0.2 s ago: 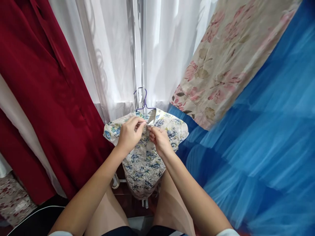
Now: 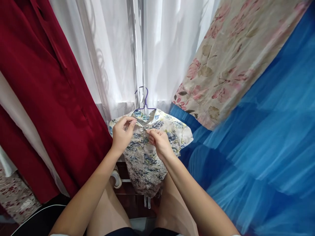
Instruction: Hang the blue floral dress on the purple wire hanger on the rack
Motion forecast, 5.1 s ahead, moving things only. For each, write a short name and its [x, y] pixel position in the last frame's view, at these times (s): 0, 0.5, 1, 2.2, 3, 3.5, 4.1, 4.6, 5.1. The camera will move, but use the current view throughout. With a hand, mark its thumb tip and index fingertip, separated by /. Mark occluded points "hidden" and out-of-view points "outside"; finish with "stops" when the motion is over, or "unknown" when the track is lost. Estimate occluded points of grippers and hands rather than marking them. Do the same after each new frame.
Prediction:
blue floral dress: [145, 152] [143, 154] [142, 156] [161, 150] [178, 179] [168, 216] [142, 176] [142, 156] [139, 154]
left hand: [134, 120]/[135, 119] [138, 124]/[138, 123] [134, 124]/[135, 123] [149, 151]/[151, 155] [171, 174]/[175, 178] [157, 195]/[156, 207] [108, 147]/[116, 144] [114, 128]/[120, 126] [103, 127]/[110, 124]
right hand: [150, 130]/[153, 136] [141, 127]/[142, 132] [139, 129]/[141, 132] [173, 164]/[175, 172] [172, 201]/[165, 194] [198, 214]/[177, 206] [170, 165]/[174, 165] [162, 134]/[163, 121] [156, 129]/[161, 135]

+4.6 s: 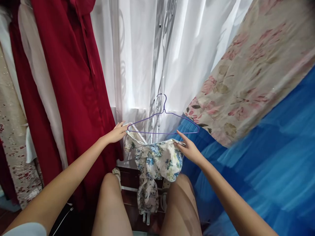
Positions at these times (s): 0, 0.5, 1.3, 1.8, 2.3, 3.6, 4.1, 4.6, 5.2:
blue floral dress: [153, 164] [150, 161] [154, 165] [165, 168] [153, 162] hidden hidden [142, 168] [150, 161]
purple wire hanger: [163, 120] [163, 120] [162, 121] [161, 121] [158, 119] hidden hidden [153, 124] [153, 124]
left hand: [127, 133]/[133, 131] [119, 130]/[125, 127] [138, 121]/[135, 117] [139, 121]/[141, 122] [127, 118]/[129, 122] unknown
right hand: [174, 144]/[176, 131] [168, 139]/[172, 146] [192, 142]/[198, 132] [184, 131]/[180, 138] [200, 134]/[183, 135] [220, 181]/[200, 174] [197, 178]/[185, 182] [158, 172]/[157, 174] [148, 172]/[150, 183]

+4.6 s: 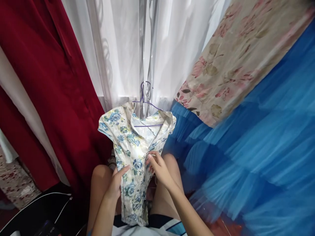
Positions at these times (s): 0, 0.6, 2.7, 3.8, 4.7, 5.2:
blue floral dress: [135, 154] [143, 147] [147, 179] [144, 142] [145, 143] [107, 178]
purple wire hanger: [144, 109] [144, 109] [144, 109] [142, 106] [138, 96] [106, 131]
left hand: [131, 164]/[128, 158] [142, 165]/[144, 165] [157, 146]/[158, 146] [109, 120]/[112, 118] [123, 107]/[120, 109] [136, 115]/[134, 119]
right hand: [151, 156]/[150, 158] [140, 158]/[143, 166] [153, 159]/[153, 161] [159, 112]/[158, 112] [180, 101]/[178, 109] [148, 143]/[146, 117]

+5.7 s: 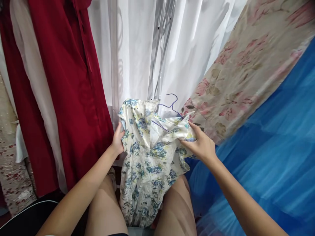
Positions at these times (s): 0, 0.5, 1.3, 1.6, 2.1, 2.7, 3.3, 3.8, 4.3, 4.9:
blue floral dress: [148, 157] [148, 166] [148, 162] [148, 161] [145, 163] [156, 159] [149, 158] [153, 163] [158, 151] [166, 157]
purple wire hanger: [170, 113] [157, 121] [159, 116] [158, 117] [160, 123] stops
left hand: [124, 122]/[136, 127] [130, 150]/[127, 144] [129, 146]/[127, 142] [130, 147]/[128, 145] [128, 176]/[127, 171] [153, 196]/[153, 191] [148, 198]/[154, 193] [160, 130]/[160, 132] unknown
right hand: [182, 139]/[189, 122] [181, 146]/[183, 128] [181, 141]/[185, 124] [179, 142]/[180, 123] [149, 174]/[151, 177] [155, 194]/[160, 207] [163, 125]/[162, 132] [162, 132]/[163, 138] [162, 146]/[164, 151] [179, 166]/[183, 171]

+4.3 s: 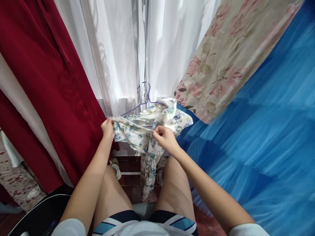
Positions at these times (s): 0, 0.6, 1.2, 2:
blue floral dress: [150, 138] [160, 143] [163, 173] [140, 157]
right hand: [154, 133]/[157, 137] [174, 148]/[177, 153] [157, 149]/[156, 150] [163, 137]/[160, 126]

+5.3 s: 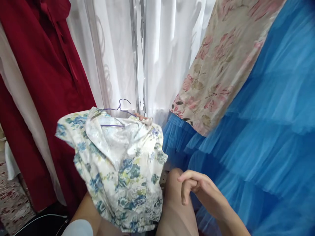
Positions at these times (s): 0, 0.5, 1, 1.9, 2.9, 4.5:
blue floral dress: hidden hidden [135, 166] [131, 160] [139, 155] [143, 158]
right hand: [199, 180]/[178, 181] [174, 173]/[166, 178] [151, 172]/[149, 176] [132, 182]/[137, 191] [143, 128]/[143, 133] [153, 175]/[154, 181]

